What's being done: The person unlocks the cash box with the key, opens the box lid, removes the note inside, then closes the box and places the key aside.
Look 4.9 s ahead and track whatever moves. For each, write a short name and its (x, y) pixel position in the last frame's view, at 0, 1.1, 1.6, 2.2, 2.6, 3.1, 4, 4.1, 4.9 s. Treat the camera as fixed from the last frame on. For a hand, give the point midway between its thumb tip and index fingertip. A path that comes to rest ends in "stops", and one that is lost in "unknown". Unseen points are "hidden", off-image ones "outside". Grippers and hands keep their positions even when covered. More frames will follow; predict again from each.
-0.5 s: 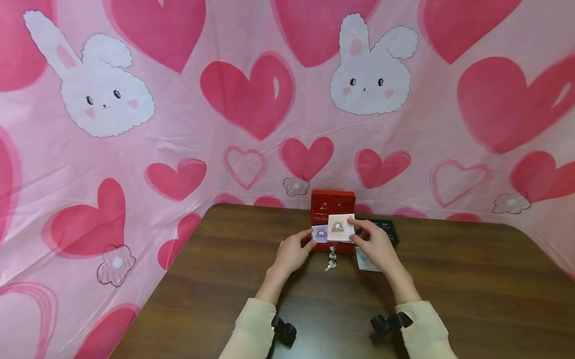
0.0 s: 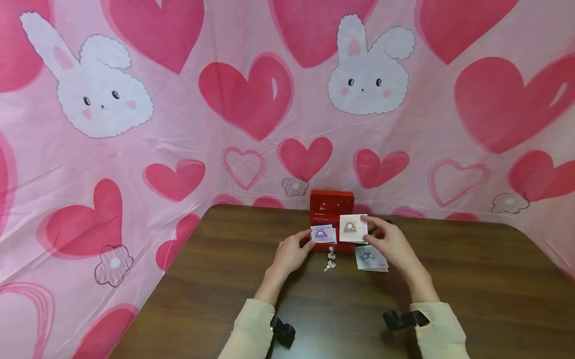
beige play banknote: (353, 228) (383, 238) (395, 244) (401, 253) (401, 257) stops
right hand: (364, 229) (393, 238) (406, 242) (412, 253) (413, 259) (408, 247) (367, 234) (363, 234) (343, 231)

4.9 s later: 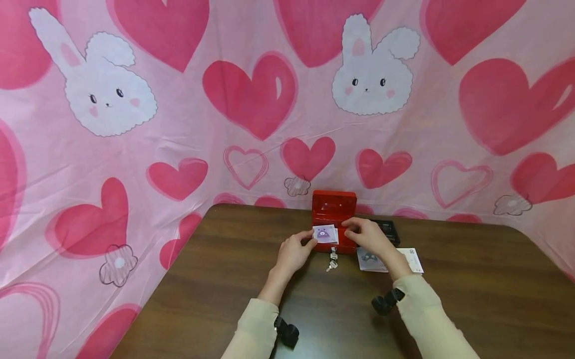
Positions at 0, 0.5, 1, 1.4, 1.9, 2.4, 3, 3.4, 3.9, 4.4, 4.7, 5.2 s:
purple play banknote: (325, 234) (325, 234) (324, 234) (324, 233) (324, 234) (324, 233) (330, 228) (337, 228) (338, 232) (349, 233) (354, 234) (360, 245)
right hand: (345, 231) (337, 232) (334, 236) (331, 235) (333, 234) (334, 230) (342, 225) (349, 226) (351, 230) (362, 230) (368, 232) (372, 242)

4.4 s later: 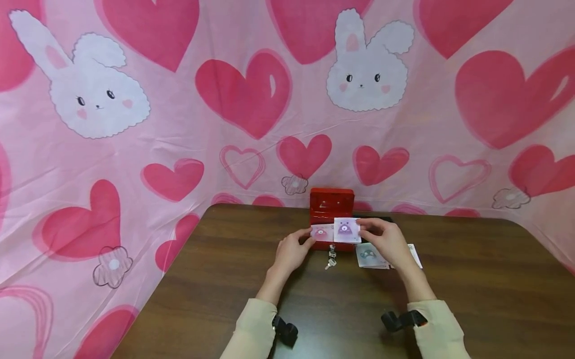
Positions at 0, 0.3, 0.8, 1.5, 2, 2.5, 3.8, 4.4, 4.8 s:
purple play banknote: (347, 230) (352, 232) (358, 242) (358, 252) (365, 263) (369, 267) (376, 279) stops
right hand: (360, 227) (365, 229) (369, 239) (370, 247) (377, 258) (381, 262) (392, 274) (382, 258) (370, 247)

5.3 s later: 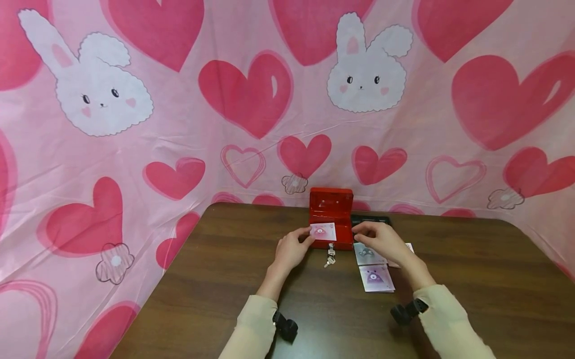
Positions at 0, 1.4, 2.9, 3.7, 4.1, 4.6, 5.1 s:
pink play banknote: (323, 231) (322, 232) (324, 231) (326, 227) (330, 224) (334, 221) (340, 220)
right hand: (355, 236) (335, 233) (331, 230) (335, 224) (339, 221) (346, 219) (352, 219)

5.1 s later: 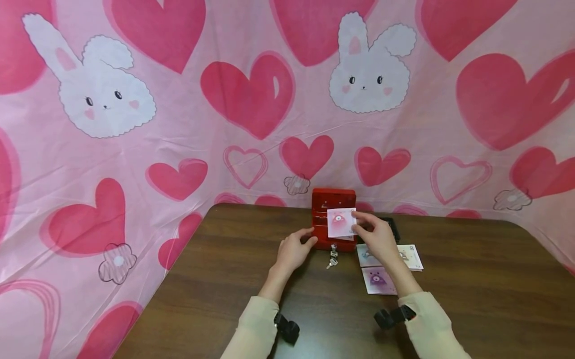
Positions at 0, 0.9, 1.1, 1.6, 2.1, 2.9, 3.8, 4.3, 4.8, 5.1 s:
pink play banknote: (341, 222) (356, 222) (358, 223) (372, 229) (382, 241) (403, 252) (416, 278) (416, 284) stops
right hand: (354, 221) (370, 222) (373, 223) (388, 224) (397, 235) (417, 247) (429, 273) (433, 275) (423, 256) (416, 246)

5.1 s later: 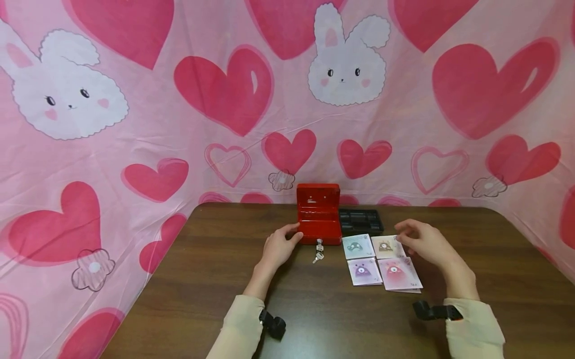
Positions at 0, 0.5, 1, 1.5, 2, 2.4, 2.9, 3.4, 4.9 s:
black plastic coin tray: (361, 221) (361, 221) (361, 221) (361, 221) (361, 221) (360, 221) (362, 219) (367, 215) (345, 219)
right hand: (398, 237) (389, 231) (381, 232) (381, 231) (382, 232) (380, 234) (382, 230) (385, 225) (366, 229)

